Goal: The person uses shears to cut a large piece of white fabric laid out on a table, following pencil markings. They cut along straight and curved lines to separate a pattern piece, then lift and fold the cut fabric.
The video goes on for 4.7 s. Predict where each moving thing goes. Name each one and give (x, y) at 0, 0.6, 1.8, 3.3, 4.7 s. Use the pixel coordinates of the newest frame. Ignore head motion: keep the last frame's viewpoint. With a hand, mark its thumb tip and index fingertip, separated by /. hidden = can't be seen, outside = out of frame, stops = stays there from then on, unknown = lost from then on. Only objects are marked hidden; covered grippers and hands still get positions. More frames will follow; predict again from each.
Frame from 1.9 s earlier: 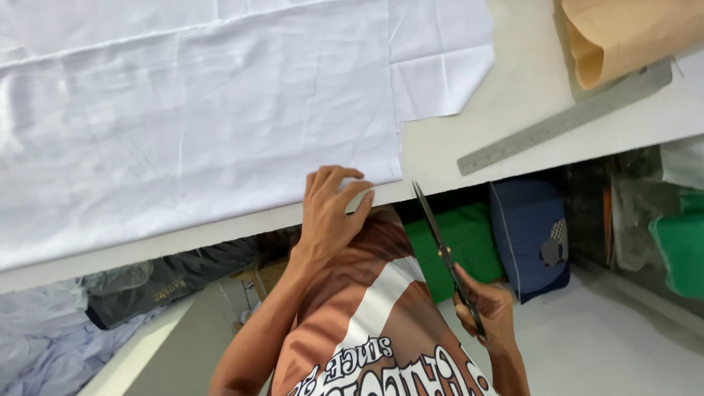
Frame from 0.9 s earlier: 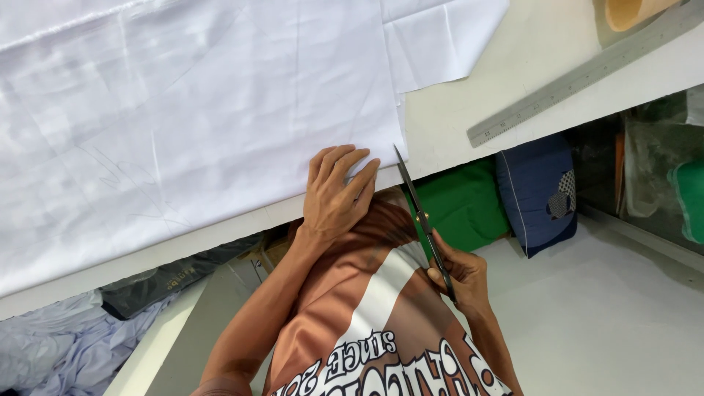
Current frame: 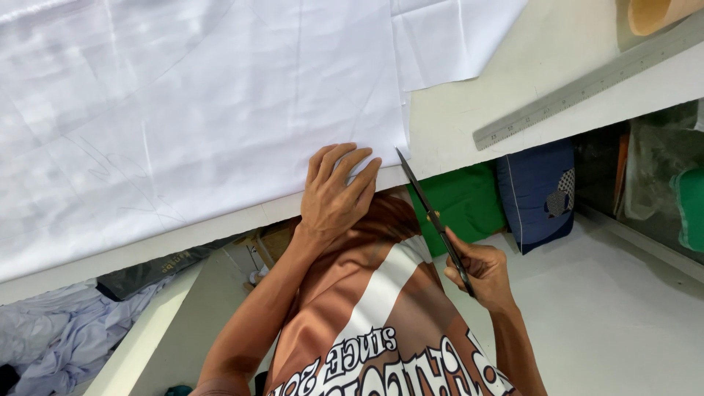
black tailor's shears: (433, 218) (436, 206) (435, 192) (428, 168) (406, 146)
right hand: (443, 271)/(446, 234) (451, 258)/(449, 224) (454, 243)/(448, 211) (453, 220)/(445, 183) (432, 198)/(422, 156)

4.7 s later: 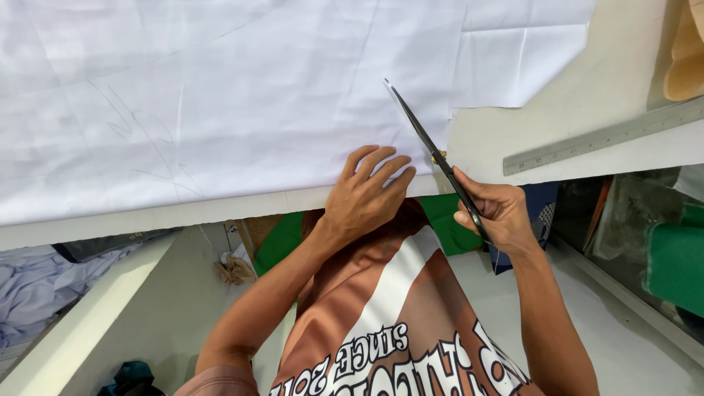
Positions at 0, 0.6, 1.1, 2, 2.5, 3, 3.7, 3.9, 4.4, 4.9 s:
black tailor's shears: (439, 160) (438, 156) (428, 142) (418, 129) (408, 117) (405, 119) (396, 104) (396, 104) (388, 92) (384, 89)
left hand: (403, 177)/(413, 171) (402, 177)/(412, 171) (401, 178)/(411, 172) (401, 178)/(409, 171) (401, 177)/(409, 170) (400, 178)/(408, 171) (401, 178)/(403, 177) stops
right hand: (455, 215)/(453, 172) (456, 212)/(455, 169) (448, 201)/(445, 162) (436, 189)/(434, 145) (427, 179)/(426, 135) (422, 184)/(422, 138) (412, 169)/(414, 123) (414, 169)/(414, 124) (405, 157)/(405, 111) (402, 152)/(400, 110)

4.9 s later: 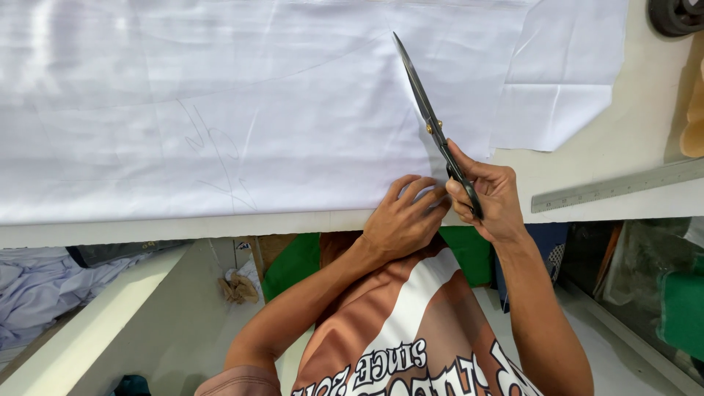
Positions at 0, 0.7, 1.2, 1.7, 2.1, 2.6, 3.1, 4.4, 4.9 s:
black tailor's shears: (435, 128) (431, 121) (431, 122) (447, 144) (465, 121) (488, 72) (494, 3) outside outside
left hand: (442, 208)/(443, 208) (441, 206)/(446, 203) (438, 208)/(443, 206) (434, 230)/(446, 228) (328, 229)/(294, 210) (374, 178)/(372, 170) (397, 112)/(379, 94) stops
right hand: (446, 184)/(447, 146) (441, 181)/(445, 141) (445, 179)/(446, 140) (474, 192)/(463, 159) (506, 161)/(484, 132) (546, 99)/(510, 71) outside outside outside

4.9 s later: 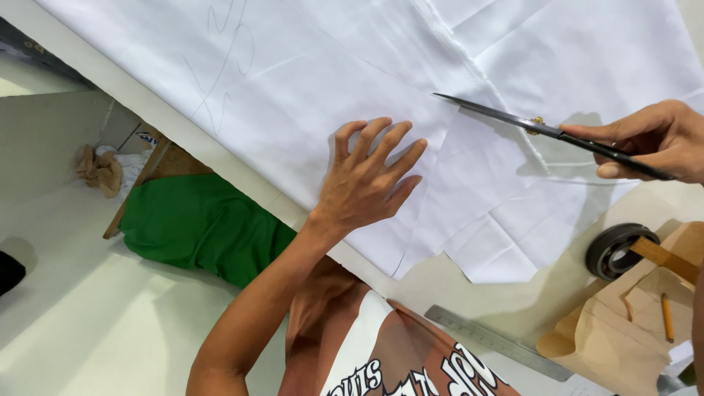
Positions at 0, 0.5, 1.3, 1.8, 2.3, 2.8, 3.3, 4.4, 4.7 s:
black tailor's shears: (539, 128) (538, 128) (526, 124) (509, 121) (494, 118) (487, 121) (467, 116) stops
left hand: (418, 168)/(419, 145) (417, 168)/(416, 145) (411, 167)/(411, 144) (411, 167)/(409, 144) (411, 167)/(410, 144) (411, 167)/(411, 145) (411, 168)/(411, 145) (291, 318)/(296, 318) (294, 359)/(286, 367)
right hand: (602, 178)/(565, 132) (594, 178)/(561, 132) (584, 173)/(552, 129) (565, 174)/(533, 124) (544, 171)/(517, 123) (534, 176)/(509, 130) (511, 174)/(488, 124) stops

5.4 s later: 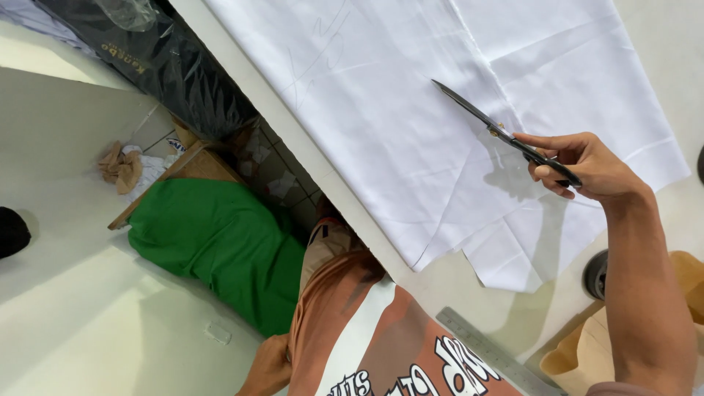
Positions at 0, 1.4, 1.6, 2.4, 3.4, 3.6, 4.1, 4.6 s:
black tailor's shears: (498, 131) (495, 132) (497, 124) (485, 126) (476, 119) (477, 120) (469, 115) (467, 114)
right hand: (535, 174)/(513, 138) (527, 180)/(509, 140) (529, 175)/(512, 135) (519, 166)/(498, 135) (506, 164)/(492, 129) (505, 165)/(491, 127) (497, 160)/(486, 125) (493, 158)/(483, 122)

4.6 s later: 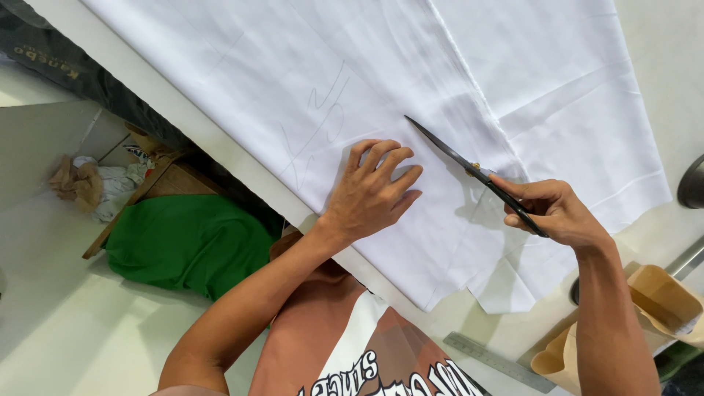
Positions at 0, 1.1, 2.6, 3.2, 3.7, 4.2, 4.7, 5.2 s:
black tailor's shears: (474, 171) (453, 155) (425, 134) (408, 118) (402, 114) (389, 107) (375, 88) (361, 76)
left hand: (417, 184)/(411, 173) (412, 182)/(407, 171) (405, 173)/(406, 166) (406, 182)/(408, 169) (407, 188)/(410, 172) (395, 167)/(398, 165) (389, 162)/(402, 156) (387, 166)/(399, 160)
right hand: (504, 221)/(491, 179) (480, 208)/(468, 164) (450, 187)/(439, 143) (437, 175)/(425, 129) (430, 171)/(420, 125) (417, 162)/(407, 116) (403, 149)/(394, 103) (392, 135)/(381, 90)

